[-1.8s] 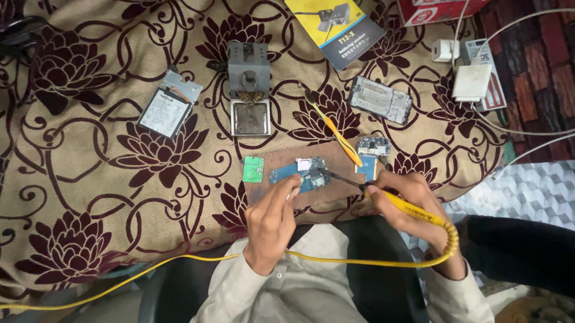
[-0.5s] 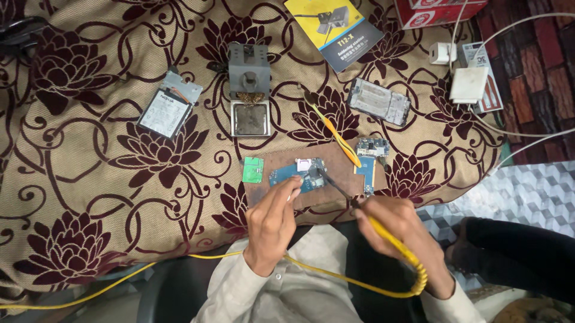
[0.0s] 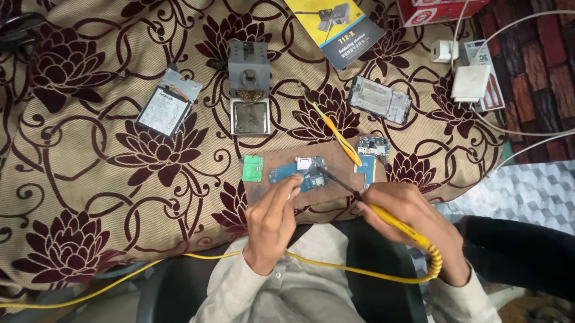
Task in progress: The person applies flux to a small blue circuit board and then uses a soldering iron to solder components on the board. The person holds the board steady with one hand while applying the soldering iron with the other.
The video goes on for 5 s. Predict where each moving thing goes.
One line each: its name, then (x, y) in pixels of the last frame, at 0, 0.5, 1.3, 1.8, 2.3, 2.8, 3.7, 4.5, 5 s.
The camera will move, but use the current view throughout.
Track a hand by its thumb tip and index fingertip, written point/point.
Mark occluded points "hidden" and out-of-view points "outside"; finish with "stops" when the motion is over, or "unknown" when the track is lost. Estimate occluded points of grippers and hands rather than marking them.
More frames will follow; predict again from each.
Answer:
yellow soldering iron: (376, 211) (371, 219) (381, 217) (387, 208) (389, 194) (391, 196) (382, 213) (380, 217) (388, 217)
left hand: (290, 191)/(294, 176) (289, 191)/(294, 176) (286, 190)/(292, 175) (287, 192)/(293, 177) (286, 193)/(294, 179) (287, 194)/(294, 181) (287, 194)/(294, 179) (287, 199)/(293, 189) (284, 200)/(290, 188)
right hand: (362, 208)/(375, 210) (362, 214)/(370, 215) (373, 215)/(382, 211) (378, 208)/(385, 211) (375, 191)/(387, 197) (380, 187)/(392, 199) (366, 207)/(386, 215) (372, 211)/(377, 216) (385, 209)/(388, 217)

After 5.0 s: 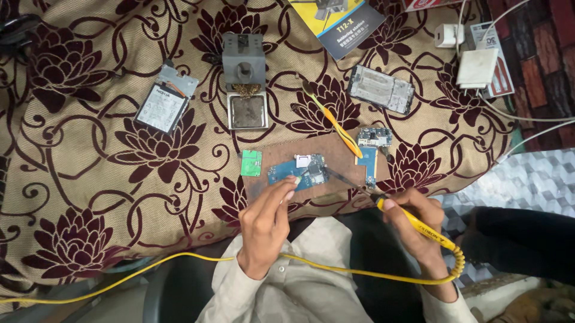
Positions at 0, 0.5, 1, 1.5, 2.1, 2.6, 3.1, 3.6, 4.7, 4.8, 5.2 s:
yellow soldering iron: (392, 210) (389, 211) (390, 193) (389, 191) (387, 177) (383, 189) (381, 189) (381, 188) (380, 174) stops
left hand: (284, 194)/(290, 182) (285, 194)/(291, 182) (287, 193)/(293, 182) (287, 192)/(294, 182) (292, 188)/(283, 186) (288, 186)/(286, 180) (293, 188)/(295, 175) (293, 186)/(297, 179) (298, 184)/(300, 175) (299, 184)/(299, 175) (309, 180)/(312, 167)
right hand: (388, 201)/(392, 209) (383, 202)/(386, 210) (378, 189)/(388, 197) (377, 186)/(383, 193) (374, 172)/(383, 181) (369, 186)/(379, 192) (368, 192)/(374, 189) (370, 187)/(374, 189) (366, 167)/(374, 174) stops

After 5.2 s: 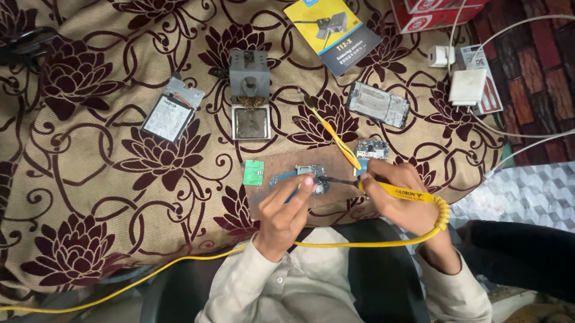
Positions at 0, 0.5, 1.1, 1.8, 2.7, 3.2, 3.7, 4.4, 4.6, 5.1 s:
yellow soldering iron: (378, 188) (373, 198) (375, 221) (351, 251) (387, 220) (381, 220) (390, 227) (390, 220) (390, 219) (388, 209)
right hand: (364, 182)/(372, 188) (359, 191)/(369, 197) (359, 215)/(369, 214) (343, 234)/(348, 238) (383, 207)/(382, 217) (378, 207)/(377, 215) (385, 215)/(385, 222) (384, 210)/(384, 217) (380, 211)/(379, 214) (372, 199)/(382, 208)

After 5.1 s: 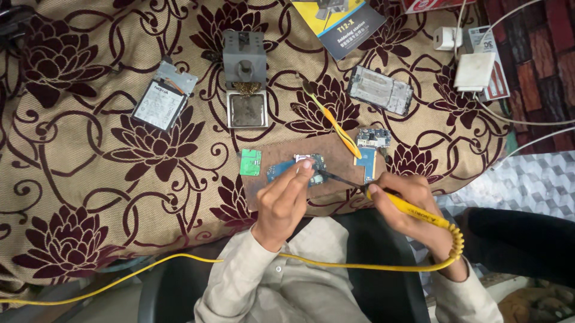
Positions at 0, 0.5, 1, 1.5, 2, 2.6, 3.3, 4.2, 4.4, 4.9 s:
yellow soldering iron: (387, 199) (382, 198) (390, 201) (386, 201) (402, 204) (393, 205) (389, 199) (387, 190) (387, 192) (390, 195)
right hand: (371, 189)/(381, 198) (368, 194)/(381, 199) (378, 190)/(386, 202) (374, 202)/(375, 192) (385, 206)/(392, 190) (381, 198)/(382, 189) (374, 195)/(386, 194) (372, 182)/(386, 188) (373, 184)/(388, 191) (377, 186)/(387, 194)

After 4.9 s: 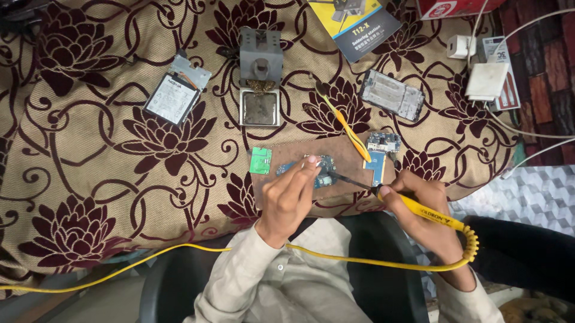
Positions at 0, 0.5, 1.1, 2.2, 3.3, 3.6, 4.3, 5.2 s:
yellow soldering iron: (396, 199) (394, 197) (392, 197) (388, 200) (383, 187) (385, 195) (383, 195) (382, 190)
right hand: (384, 190)/(394, 198) (378, 190)/(390, 197) (374, 191)/(388, 199) (370, 194)/(384, 197) (365, 180)/(380, 186) (364, 189)/(377, 191) (363, 188)/(383, 195) (364, 179)/(376, 189)

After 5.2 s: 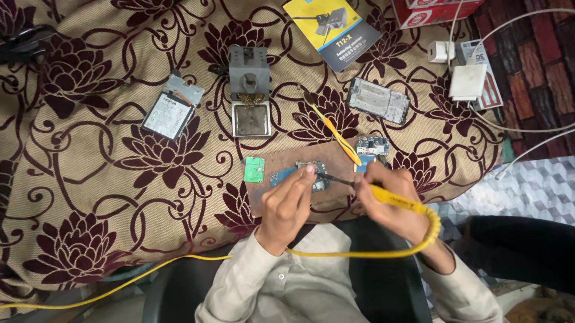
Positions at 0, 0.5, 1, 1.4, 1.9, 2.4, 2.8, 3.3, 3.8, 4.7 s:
yellow soldering iron: (376, 192) (371, 201) (369, 190) (377, 192) (369, 193) (382, 177) (383, 193) (370, 190) (383, 205) (376, 202)
right hand: (357, 182)/(370, 191) (352, 194)/(367, 198) (351, 184)/(366, 188) (358, 183)/(372, 190) (352, 186)/(365, 188) (365, 170)/(381, 181) (364, 190)/(380, 193) (353, 181)/(366, 188) (368, 193)/(379, 204) (360, 190)/(374, 200)

